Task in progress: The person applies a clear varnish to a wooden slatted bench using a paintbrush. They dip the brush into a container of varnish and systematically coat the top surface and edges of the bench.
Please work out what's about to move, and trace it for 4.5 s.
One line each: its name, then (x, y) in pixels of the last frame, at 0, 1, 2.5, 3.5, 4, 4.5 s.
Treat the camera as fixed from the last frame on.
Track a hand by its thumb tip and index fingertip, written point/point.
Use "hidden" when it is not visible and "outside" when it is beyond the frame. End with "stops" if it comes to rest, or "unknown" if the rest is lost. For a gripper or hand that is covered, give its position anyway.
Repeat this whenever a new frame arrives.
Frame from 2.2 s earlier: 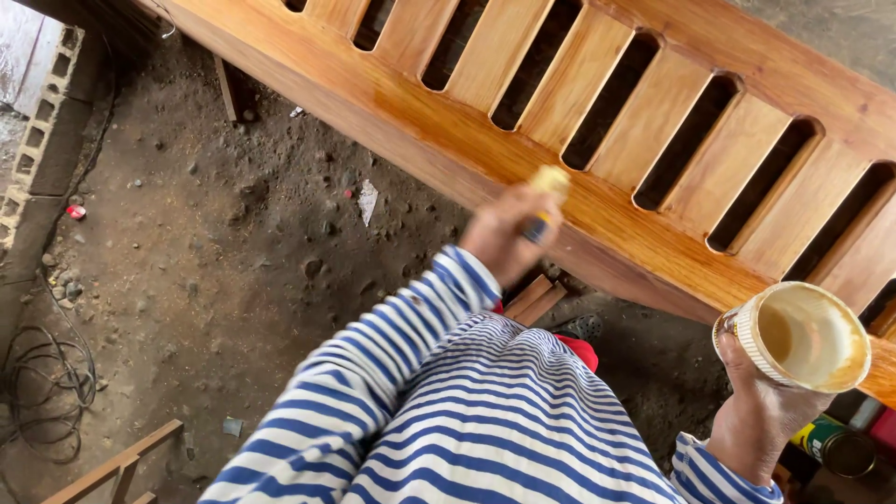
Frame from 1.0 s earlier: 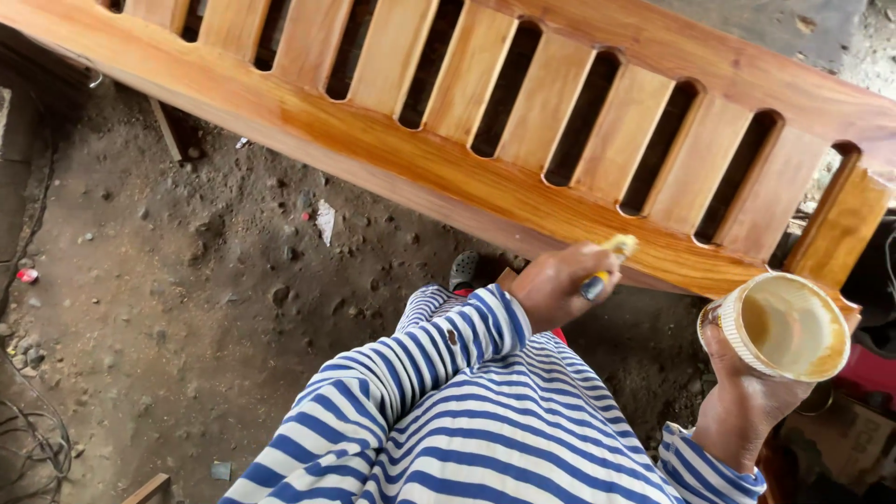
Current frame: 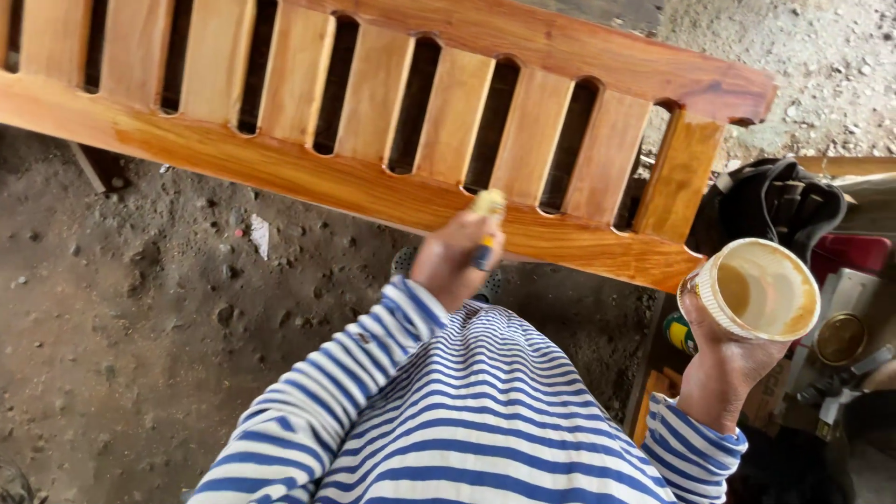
paintbrush with yellow and blue handle: (487, 228) (447, 234) (612, 258) (462, 197) (192, 152) (286, 171)
white plastic varnish cup: (753, 291) (818, 320) (808, 312) (714, 290) (587, 244) (525, 231)
left hand: (496, 238)/(498, 251) (461, 231)/(457, 234) (619, 257)/(617, 257) (467, 193)/(466, 197) (206, 142)/(197, 143) (291, 171)/(293, 165)
right hand: (685, 288)/(758, 264) (751, 313)/(827, 296) (741, 307)/(830, 291) (651, 293)/(719, 260) (529, 254)/(597, 222) (477, 240)/(533, 208)

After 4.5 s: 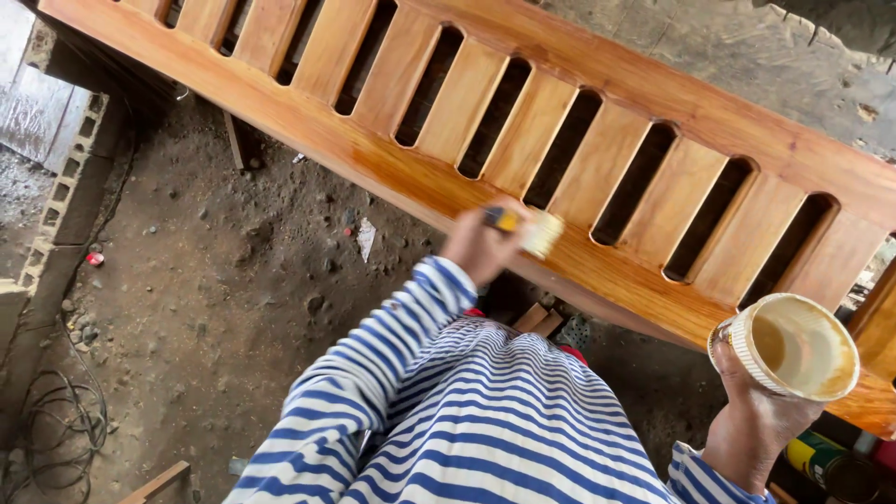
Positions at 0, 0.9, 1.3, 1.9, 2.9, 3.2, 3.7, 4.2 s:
paintbrush with yellow and blue handle: (521, 225) (537, 218) (359, 145) (511, 232) (467, 211) (470, 227) (275, 136) (503, 224)
white plastic varnish cup: (788, 350) (708, 333) (690, 322) (666, 302) (632, 284) (630, 270) (629, 262) (656, 280)
left hand: (526, 226)/(529, 222) (544, 224)/(543, 221) (370, 137)/(365, 136) (512, 238)/(514, 230) (474, 224)/(474, 199) (479, 232)/(481, 226) (281, 134)/(271, 120) (507, 231)/(512, 215)
right hand: (722, 342)/(797, 327) (645, 327)/(722, 306) (629, 320)/(702, 297) (607, 304)/(673, 277) (577, 295)/(637, 256) (577, 283)/(632, 251) (576, 278)/(639, 241) (601, 290)/(671, 259)

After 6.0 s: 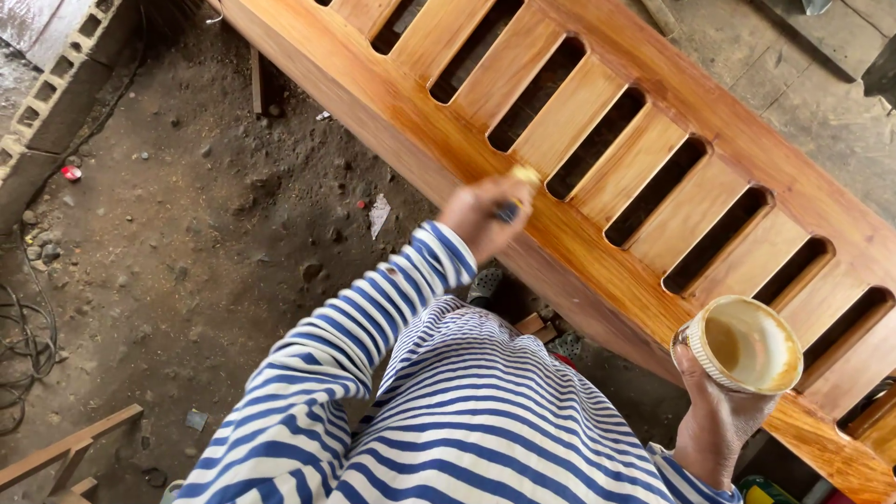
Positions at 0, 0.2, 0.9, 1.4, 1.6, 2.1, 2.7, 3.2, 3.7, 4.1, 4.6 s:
paintbrush with yellow and blue handle: (515, 196) (510, 207) (475, 136) (681, 296) (799, 355) (887, 404) outside outside outside (882, 418) (832, 351)
white plastic varnish cup: (741, 347) (746, 343) (770, 365) (889, 468) outside outside outside outside outside outside outside
left hand: (520, 192)/(525, 181) (521, 214)/(522, 209) (487, 149)/(485, 150) (693, 307)/(689, 301) (812, 373)/(805, 362) outside/(892, 407) outside outside outside (891, 427)/(890, 422) (846, 361)/(838, 353)
right hand: (681, 346)/(746, 318) (684, 343)/(754, 318) (707, 357)/(771, 333) (810, 435)/outside outside outside outside outside outside outside outside

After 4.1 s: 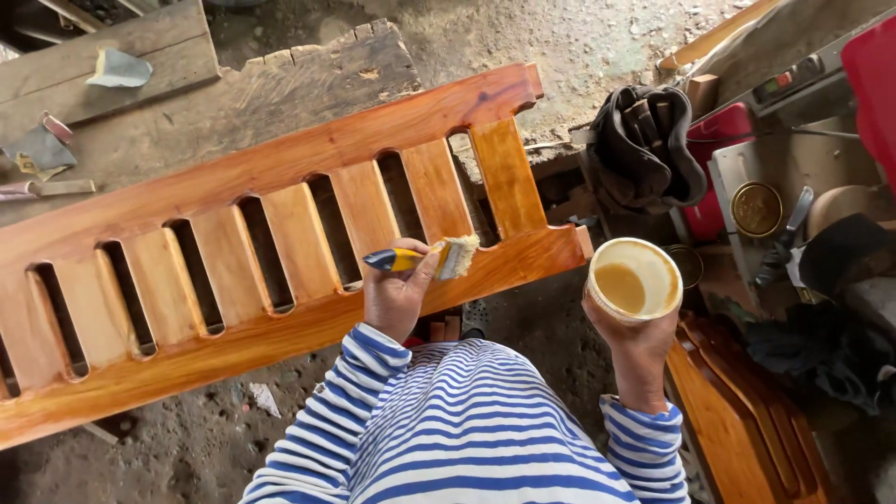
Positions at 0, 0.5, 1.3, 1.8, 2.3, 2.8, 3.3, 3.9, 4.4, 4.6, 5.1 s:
paintbrush with yellow and blue handle: (424, 259) (330, 272) (408, 202) (408, 198) (513, 195) (509, 109) (543, 201) (572, 108) (618, 168) (602, 155) (587, 155)
white plastic varnish cup: (633, 283) (554, 290) (783, 188) (804, 148) (805, 167) (807, 170) (799, 172) (803, 166) stops
left hand: (438, 256)/(432, 255) (344, 266)/(338, 267) (406, 192)/(400, 196) (405, 191)/(402, 197) (525, 198)/(523, 187) (522, 111)/(515, 113) (555, 207)/(547, 198) (571, 122)/(567, 107) (602, 174)/(604, 176) (607, 162)/(602, 165) (603, 153)/(592, 158)
right hand: (579, 297)/(640, 267) (508, 290)/(575, 265) (726, 198)/(820, 191) (759, 153)/(839, 148) (764, 169)/(836, 172) (762, 178)/(838, 175) (753, 185)/(835, 185) (770, 207)/(818, 198) (762, 217)/(789, 199) (755, 221)/(783, 206) (749, 213)/(768, 200)

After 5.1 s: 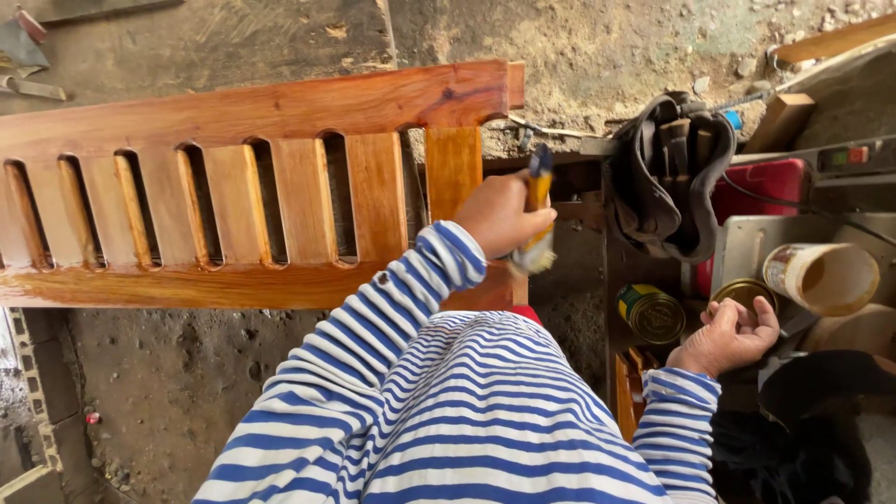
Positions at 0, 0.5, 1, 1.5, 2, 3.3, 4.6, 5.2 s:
paintbrush with yellow and blue handle: (536, 207) (421, 89) (330, 78) (362, 93) (348, 78) (442, 66) (415, 90) (328, 80)
left hand: (553, 211)/(543, 211) (427, 78)/(420, 87) (350, 71)/(350, 76) (369, 79)/(360, 82) (356, 70)/(355, 72) (456, 58)/(447, 68) (423, 83)/(421, 87) (338, 69)/(339, 77)
right hand: (730, 309)/(759, 303) (715, 289)/(742, 284) (705, 281)/(730, 275) (702, 283)/(734, 280) (689, 278)/(718, 275) (682, 335)/(711, 337) (621, 304)/(646, 299) (629, 305)/(653, 300)

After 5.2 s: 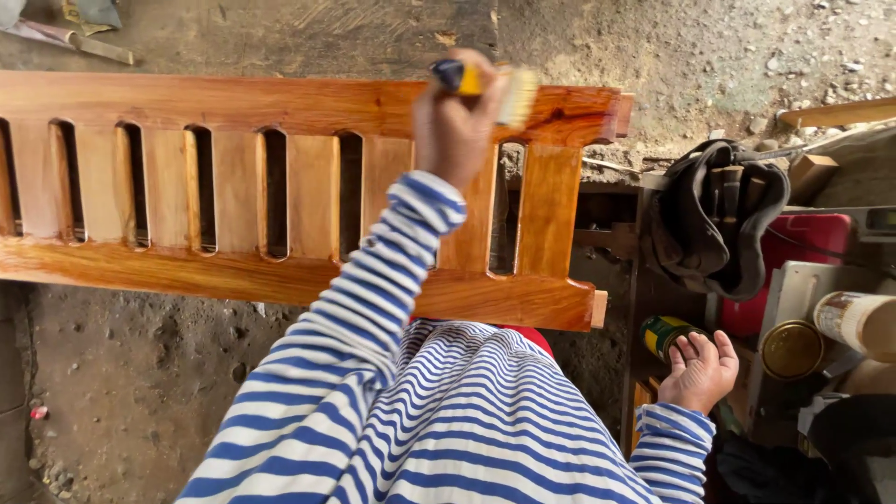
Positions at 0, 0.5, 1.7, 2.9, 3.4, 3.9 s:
paintbrush with yellow and blue handle: (486, 87) (540, 99) (344, 90) (271, 98) (420, 95) (570, 188)
left hand: (501, 78)/(496, 86) (548, 89)/(537, 95) (347, 90)/(357, 90) (274, 85)/(277, 98) (420, 93)/(419, 98) (567, 202)/(587, 188)
right hand: (697, 336)/(718, 333) (699, 349)/(721, 348) (546, 389)/(565, 388) (542, 430)/(558, 433) (575, 426)/(587, 427) (587, 454)/(595, 456)

